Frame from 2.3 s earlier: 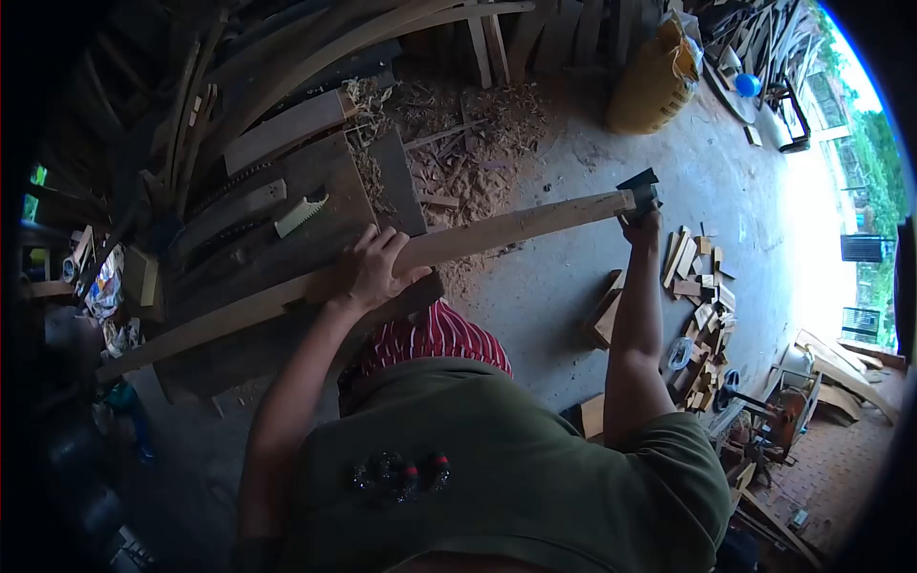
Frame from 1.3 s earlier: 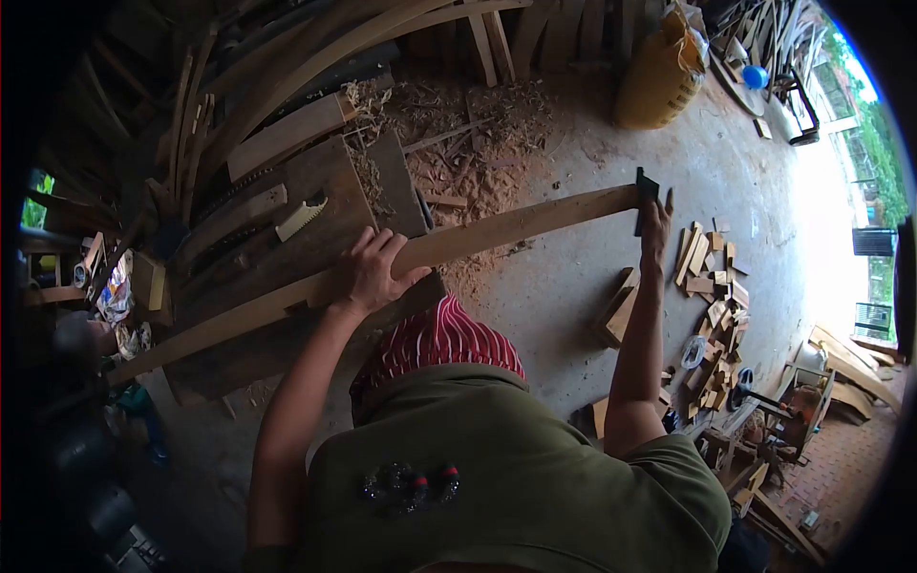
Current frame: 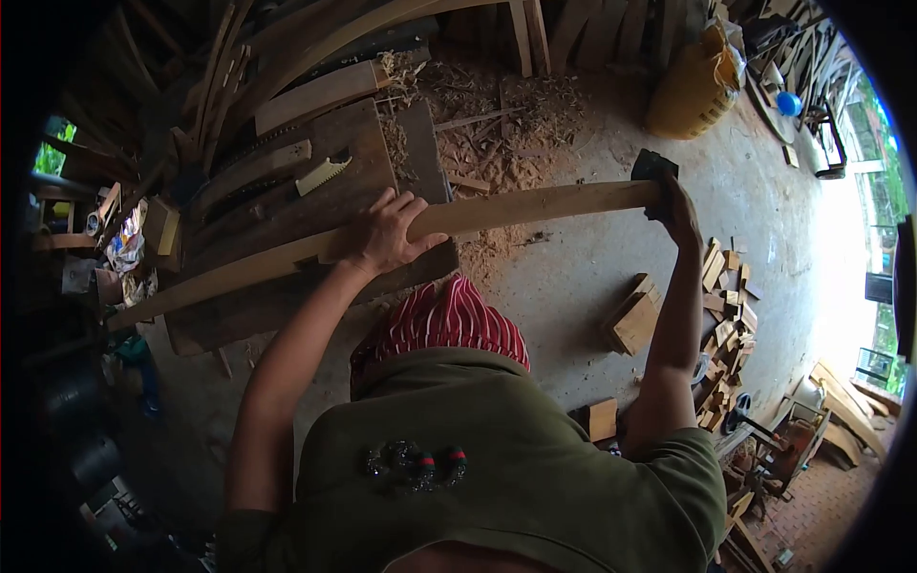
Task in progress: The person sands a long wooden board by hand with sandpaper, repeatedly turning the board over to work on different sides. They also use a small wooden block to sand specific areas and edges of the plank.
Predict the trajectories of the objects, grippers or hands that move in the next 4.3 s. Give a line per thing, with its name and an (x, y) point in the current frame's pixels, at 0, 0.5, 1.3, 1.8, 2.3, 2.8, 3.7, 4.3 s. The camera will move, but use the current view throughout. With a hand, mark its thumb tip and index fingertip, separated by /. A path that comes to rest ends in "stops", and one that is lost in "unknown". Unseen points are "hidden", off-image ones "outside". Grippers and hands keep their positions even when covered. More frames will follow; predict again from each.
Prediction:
long notched wooden board: (394, 228) (375, 234) (348, 240) (352, 239) (343, 242) (339, 245) (343, 239) (299, 250)
folded gray-green sandpaper: (655, 175) (655, 191) (589, 168) (648, 172) (681, 172) (654, 182) (561, 224) (588, 177)
left hand: (442, 237)/(419, 210) (441, 241)/(418, 213) (442, 235)/(419, 206) (442, 234)/(417, 206) (443, 235)/(418, 203) (440, 244)/(417, 211) (437, 240)/(419, 207) (227, 251)/(219, 239)
right hand: (669, 169)/(650, 177) (663, 194)/(649, 178) (575, 179)/(580, 150) (628, 175)/(636, 155) (673, 173)/(676, 150) (644, 182)/(641, 166) (576, 216)/(571, 204) (571, 184)/(573, 155)

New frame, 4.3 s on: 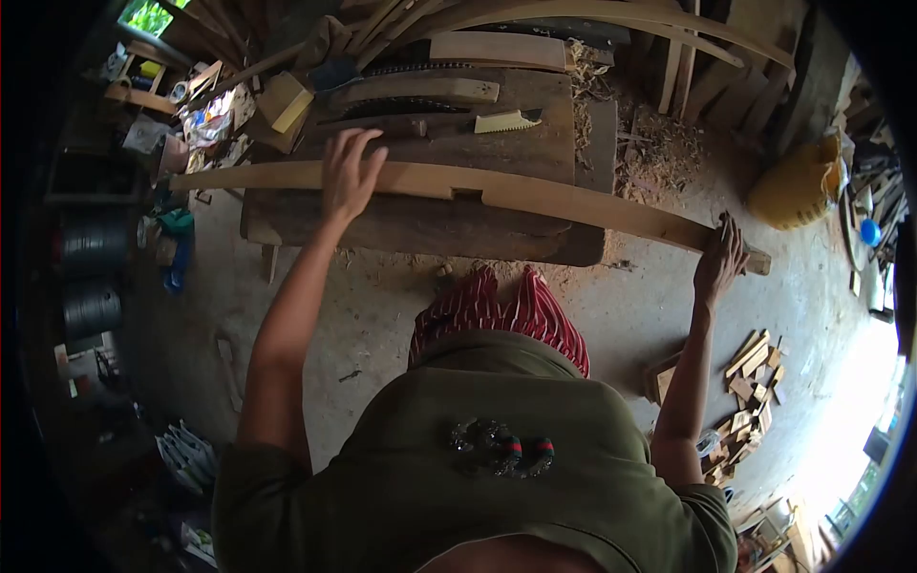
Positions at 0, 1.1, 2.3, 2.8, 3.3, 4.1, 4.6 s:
long notched wooden board: (466, 182) (453, 180) (419, 179) (457, 179) (478, 181) (541, 187) (581, 194)
folded gray-green sandpaper: (726, 233) (728, 219) (480, 184) (434, 169) (561, 202) (614, 199) (670, 216)
left hand: (384, 149)/(377, 133) (380, 179)/(373, 151) (389, 193)/(382, 160) (413, 193)/(399, 159) (415, 192)/(398, 158) (501, 205)/(503, 146) (586, 210)/(587, 176)
right hand: (711, 233)/(721, 210) (722, 221)/(730, 205) (479, 211)/(464, 171) (446, 205)/(421, 169) (578, 229)/(572, 193) (615, 228)/(611, 190) (670, 238)/(664, 206)

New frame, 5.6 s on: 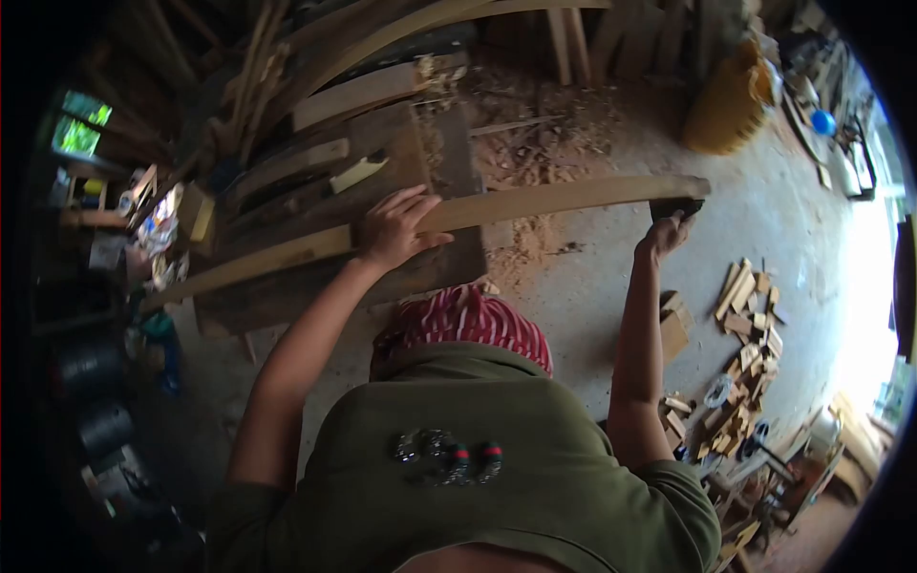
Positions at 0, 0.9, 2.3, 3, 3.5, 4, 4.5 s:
long notched wooden board: (415, 222) (322, 246) (304, 250) (310, 247) stops
folded gray-green sandpaper: (675, 208) (463, 194) (364, 230) (364, 227) (361, 230) (353, 233) (352, 176)
left hand: (451, 238)/(434, 198) (240, 242)/(242, 231) (335, 258)/(325, 226) stops
right hand: (680, 208)/(685, 200) (481, 193)/(448, 181) (370, 237)/(354, 229) (359, 225)/(361, 207) (351, 230)/(360, 220) (349, 228)/(355, 223) (357, 204)/(361, 201)

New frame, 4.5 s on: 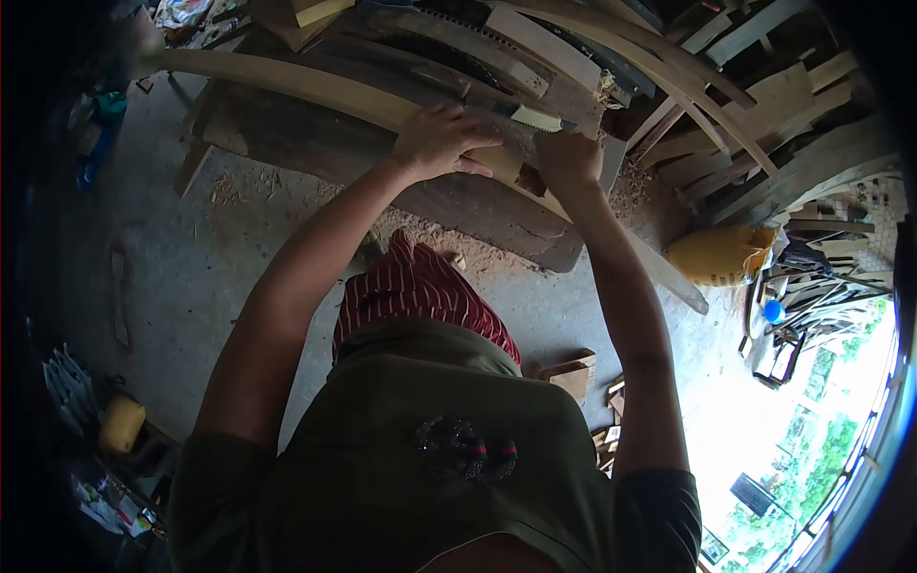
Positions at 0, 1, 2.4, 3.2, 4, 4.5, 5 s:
long notched wooden board: (473, 146) (466, 144) (461, 143) (453, 137) (489, 134) (491, 135) (490, 155)
folded gray-green sandpaper: (566, 132) (538, 179) (504, 219) (550, 155) (623, 211) (488, 169) (656, 254)
left hand: (487, 173)/(500, 137) (486, 174)/(499, 137) (487, 175)/(500, 135) (408, 117)/(395, 90) (436, 91)/(397, 95) (436, 91)/(395, 92) (418, 139)/(396, 106)
right hand: (550, 153)/(550, 152) (547, 185)/(545, 177) (505, 225)/(508, 206) (547, 164)/(552, 146) (622, 220)/(627, 201) (480, 204)/(481, 177) (643, 261)/(661, 250)

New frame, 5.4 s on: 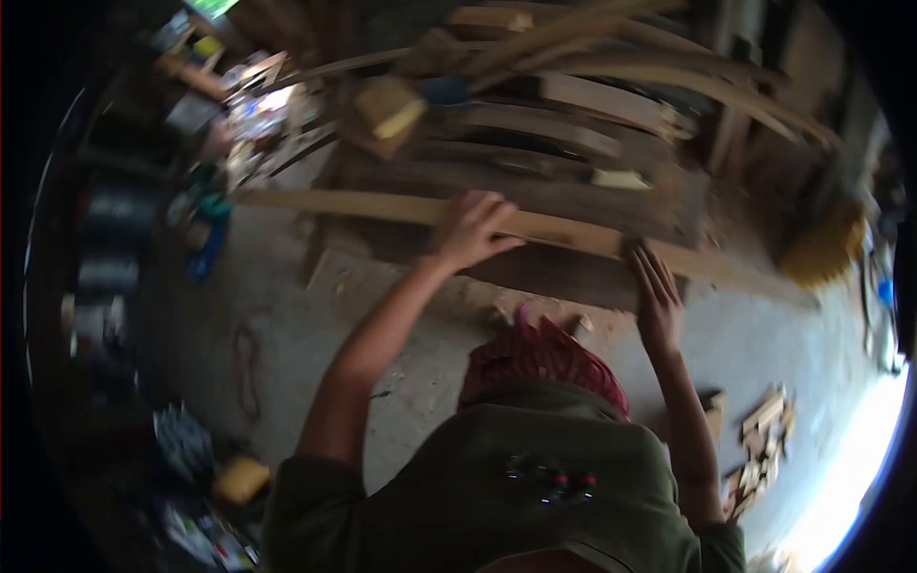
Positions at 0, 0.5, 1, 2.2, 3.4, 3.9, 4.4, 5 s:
long notched wooden board: (523, 226) (494, 217) (542, 259) (548, 265) (493, 233) (540, 266) (553, 264) (545, 286)
folded gray-green sandpaper: (635, 252) (749, 250) (738, 288) (761, 306) (764, 320) (769, 316) (763, 309) (748, 361)
left hand: (520, 242)/(511, 207) (339, 169)/(301, 206) (327, 214)/(296, 231) (306, 197)/(306, 206) (297, 199)/(304, 200) (298, 202)/(306, 203) (308, 185)/(306, 198) (411, 213)/(387, 191)
right hand: (650, 290)/(638, 254) (748, 259)/(755, 244) (733, 301)/(748, 288) (766, 303)/(756, 298) (763, 317)/(759, 297) (772, 312)/(759, 310) (768, 304)/(757, 306) (753, 360)/(751, 347)

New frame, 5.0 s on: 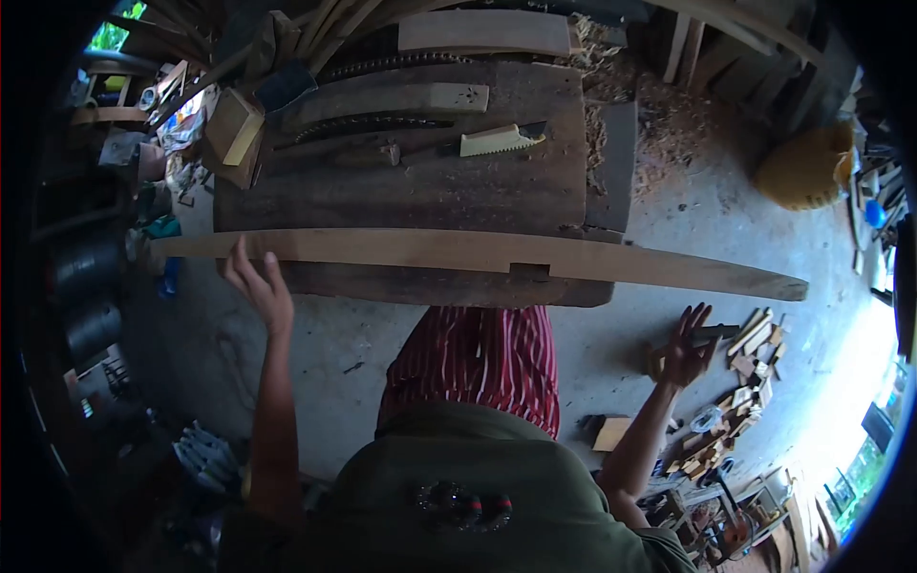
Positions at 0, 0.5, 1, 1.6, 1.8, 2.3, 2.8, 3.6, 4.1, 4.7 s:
long notched wooden board: (466, 254) (431, 233) stops
folded gray-green sandpaper: (712, 334) (641, 323) (592, 229) (250, 175) (202, 117) (243, 27) hidden hidden hidden hidden
knife with cream serrated handle: (500, 139) (500, 139) (500, 139) (493, 145) (492, 161) (489, 162) (496, 164) (600, 124) (630, 165) (650, 181)
short dark wooden mallet: (365, 155) (365, 155) (365, 155) (365, 155) (365, 155) (365, 155) (365, 155) (365, 155) (365, 155) (341, 188)
left hand: (265, 255)/(236, 241) (404, 231)/(400, 196) (559, 280)/(545, 228) (234, 184)/(236, 174) (190, 125)/(186, 119) (234, 28)/(227, 29) (227, 64)/(220, 43) (331, 176)/(335, 146) (332, 172)/(332, 138) (339, 205)/(335, 177)
right hand: (717, 335)/(717, 315) (646, 325)/(637, 330) (604, 239)/(600, 219) (516, 155)/(495, 117) (510, 178)/(486, 135) (486, 181)/(459, 137) (497, 174)/(486, 135) (577, 153)/(607, 117) (600, 181)/(639, 162) (626, 210)/(662, 192)

